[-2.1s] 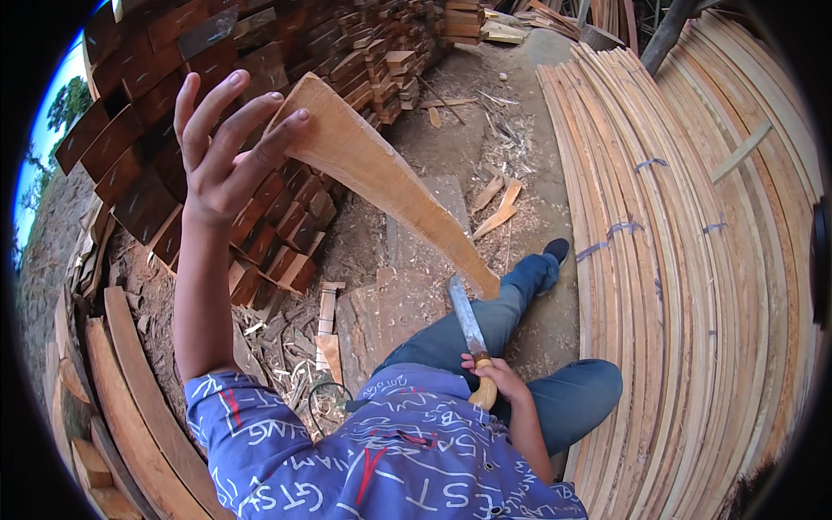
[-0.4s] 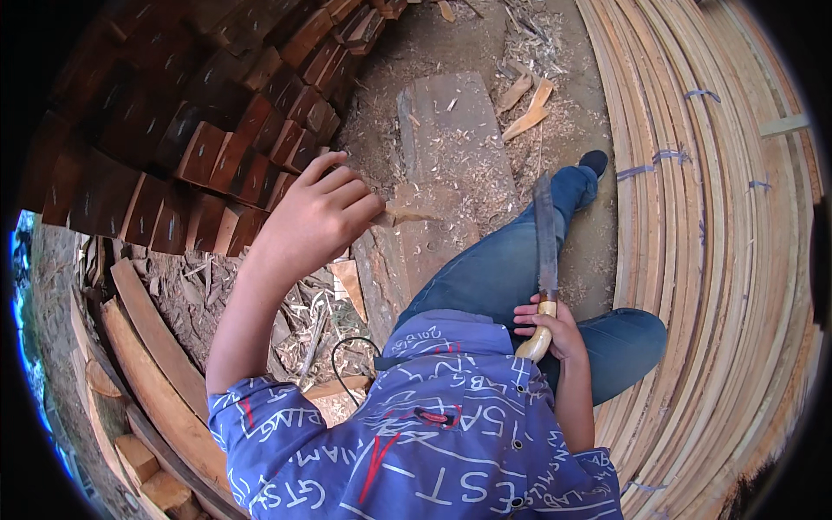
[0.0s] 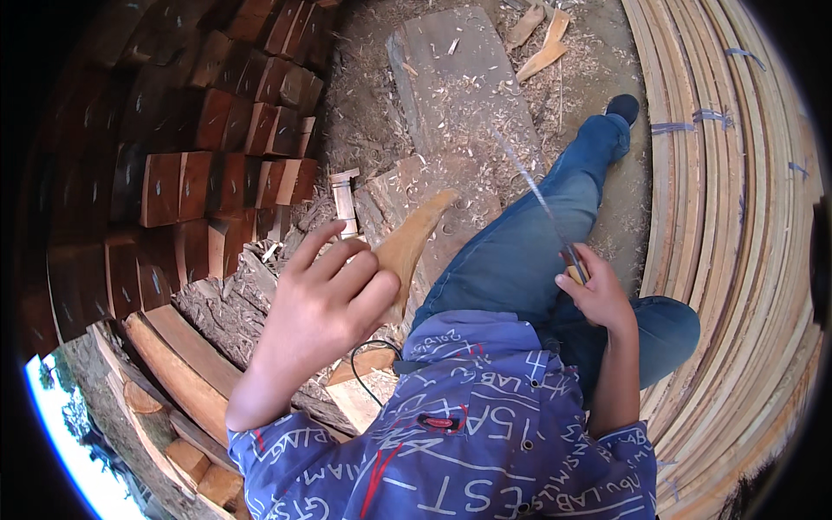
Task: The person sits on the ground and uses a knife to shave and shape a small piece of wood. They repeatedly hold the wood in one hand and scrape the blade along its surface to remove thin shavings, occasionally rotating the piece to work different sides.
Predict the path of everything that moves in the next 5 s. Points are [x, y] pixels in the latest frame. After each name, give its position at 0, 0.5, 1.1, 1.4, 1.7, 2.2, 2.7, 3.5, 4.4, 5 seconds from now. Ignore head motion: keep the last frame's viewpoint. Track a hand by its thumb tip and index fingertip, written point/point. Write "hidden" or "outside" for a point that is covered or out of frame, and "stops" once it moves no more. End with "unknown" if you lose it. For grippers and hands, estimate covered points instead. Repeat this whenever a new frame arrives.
long knife with wooden handle: [546, 214] [407, 197] [388, 185] [349, 206] [356, 208] [356, 228] [341, 231] [362, 225] [354, 231] [362, 226]
long curved tapered wood piece: [408, 243] [394, 239] [398, 228] [408, 225] [414, 233] [423, 233] stops
left hand: [385, 298]/[373, 282] [347, 309]/[345, 271] [363, 282]/[351, 255] [380, 282]/[368, 260] [386, 295]/[381, 273] [396, 303]/[402, 277] [405, 293]/[413, 271] [400, 293]/[408, 275] [398, 282]/[403, 260] [405, 294]/[401, 268]
right hand: [559, 278]/[564, 256] [462, 253]/[469, 239] [429, 250]/[450, 247] [431, 262]/[440, 261] [436, 277]/[442, 274] [456, 294]/[463, 286] [456, 299]/[462, 290] [461, 295]/[465, 287] [463, 295]/[471, 284] [469, 286]/[472, 280]

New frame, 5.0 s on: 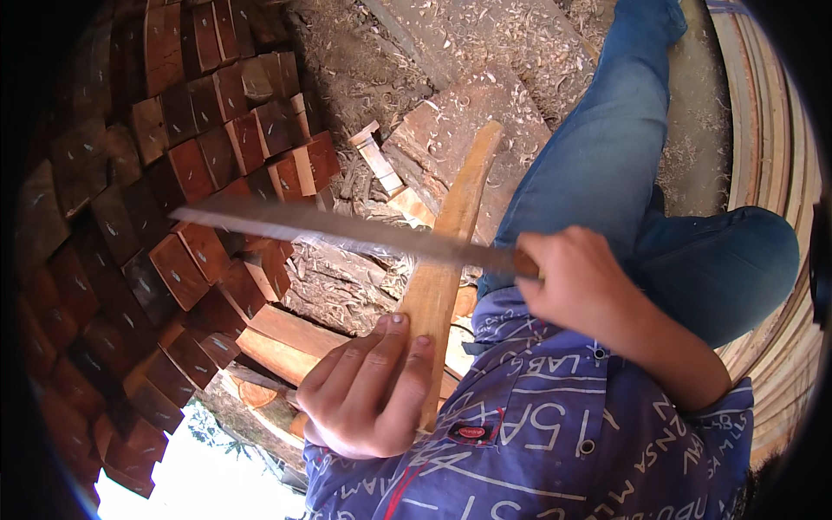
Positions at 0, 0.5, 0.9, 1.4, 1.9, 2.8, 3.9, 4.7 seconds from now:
long knife with wooden handle: [377, 238] [385, 210] [363, 251] [373, 216] [346, 274] [396, 209] [338, 242] [360, 235]
long curved tapered wood piece: [445, 260] [444, 262] [444, 264] [461, 214] [415, 291] [421, 292] [391, 299] [397, 314]
left hand: [432, 354]/[415, 340] [421, 358]/[416, 338] [418, 356]/[412, 335] [420, 303]/[417, 272] [386, 359]/[372, 351] [404, 350]/[371, 363] [338, 361]/[283, 350] [345, 365]/[306, 363]
right hand: [523, 280]/[528, 266] [525, 264]/[529, 253] [515, 287]/[526, 276] [516, 269]/[521, 256] [462, 321]/[485, 304] [483, 275]/[509, 283] [445, 302]/[483, 310] [457, 293]/[493, 298]

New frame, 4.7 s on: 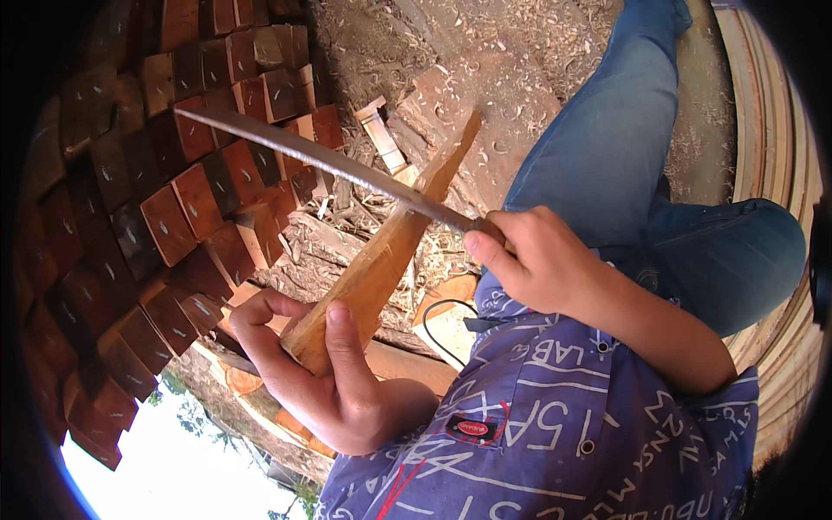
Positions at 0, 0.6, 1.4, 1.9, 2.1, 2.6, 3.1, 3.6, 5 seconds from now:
long knife with wooden handle: [358, 174] [333, 207] [350, 224] [381, 146] [349, 216] [382, 165] [426, 140] [720, 140] [742, 169]
long curved tapered wood piece: [393, 244] [406, 245] [401, 247] [415, 239] [414, 242] [417, 233] [411, 230] [404, 233] [397, 134]
left hand: [326, 302]/[281, 298] [339, 308]/[288, 298] [387, 307]/[344, 315] [397, 301]/[357, 307] [392, 307]/[355, 316] [395, 297]/[354, 306] [382, 292]/[345, 304] [371, 261]/[329, 256] [270, 83]/[242, 21]
right hand: [460, 238]/[499, 254] [455, 254]/[496, 266] [458, 261]/[501, 268] [487, 205]/[516, 231] [463, 264]/[503, 269] [484, 211]/[518, 235] [499, 208]/[529, 214] [677, 210]/[687, 212] [752, 174]/[732, 164]

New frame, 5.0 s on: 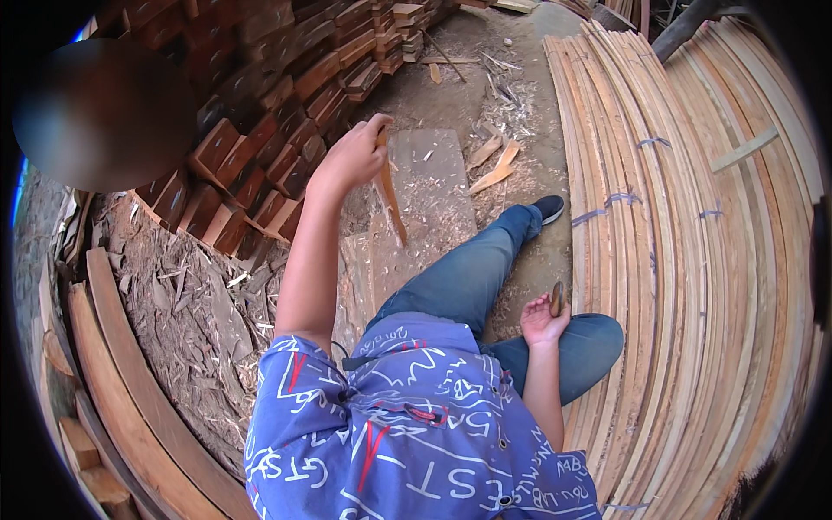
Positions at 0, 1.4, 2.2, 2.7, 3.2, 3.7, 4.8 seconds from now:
long knife with wooden handle: [558, 296] [543, 302] [539, 300] [539, 301] [532, 303] [534, 288] [530, 298]
long curved tapered wood piece: [389, 192] [367, 191] [380, 191] [382, 192] [377, 203] [381, 219] [448, 182]
left hand: [381, 144]/[388, 124] [342, 156]/[334, 138] [354, 154]/[371, 136] [351, 164]/[372, 139] [364, 168]/[357, 156] [360, 210]/[349, 200] [393, 176]/[392, 183]
right hand: [566, 299]/[549, 294] [551, 299]/[538, 296] [547, 296]/[534, 295] [547, 298]/[534, 297] [542, 298]/[529, 296] [516, 309]/[512, 300] [520, 304]/[516, 300]

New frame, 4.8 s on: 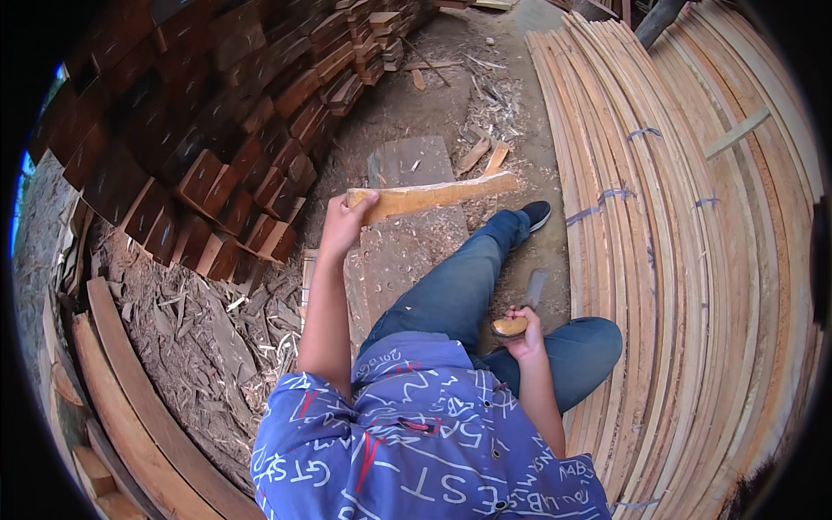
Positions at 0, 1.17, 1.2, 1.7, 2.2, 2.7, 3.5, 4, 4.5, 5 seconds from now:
long knife with wooden handle: [526, 304] [519, 303] [517, 303] [510, 294] [519, 298] [537, 258] [555, 242] [551, 245] [556, 255] [555, 302]
long curved tapered wood piece: [432, 196] [396, 201] [400, 200] [442, 230] [454, 213] [479, 200] [488, 214] [485, 203] [487, 201] [482, 235]
left hand: [375, 195]/[376, 201] [368, 200]/[363, 208] [371, 200]/[369, 209] [417, 233]/[418, 239] [441, 214]/[442, 218] [472, 208]/[471, 208] [481, 224]/[476, 219] [475, 207]/[475, 204] [472, 202]/[472, 205] [479, 187]/[472, 182]
right hand: [517, 311]/[512, 307] [519, 302]/[498, 293] [519, 302]/[498, 292] [507, 311]/[487, 298] [500, 327]/[491, 312] [536, 313]/[519, 293] [546, 281]/[535, 266] [542, 280]/[530, 265] [545, 284]/[535, 276] [556, 334]/[548, 347]

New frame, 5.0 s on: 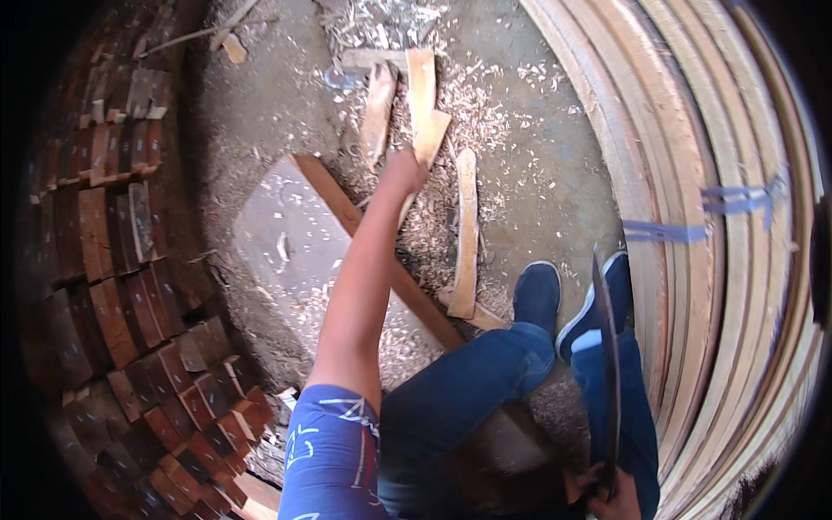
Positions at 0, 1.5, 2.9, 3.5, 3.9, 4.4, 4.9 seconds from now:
long knife with wooden handle: [611, 370] [557, 398] outside [363, 462] [332, 485] [359, 516] [378, 493]
flat wood piece with rough end: [421, 86] [328, 203] outside outside outside outside outside
short pointed wood wedge: [426, 146] [462, 187] [462, 187] [462, 187] [462, 187] hidden hidden
left hand: [421, 160]/[407, 151] [280, 258]/[271, 248] outside outside outside outside/[278, 518] outside
right hand: [587, 487]/[585, 472] [547, 470]/[552, 458] outside [391, 501]/[396, 489] outside/[380, 514] outside outside/[393, 511]

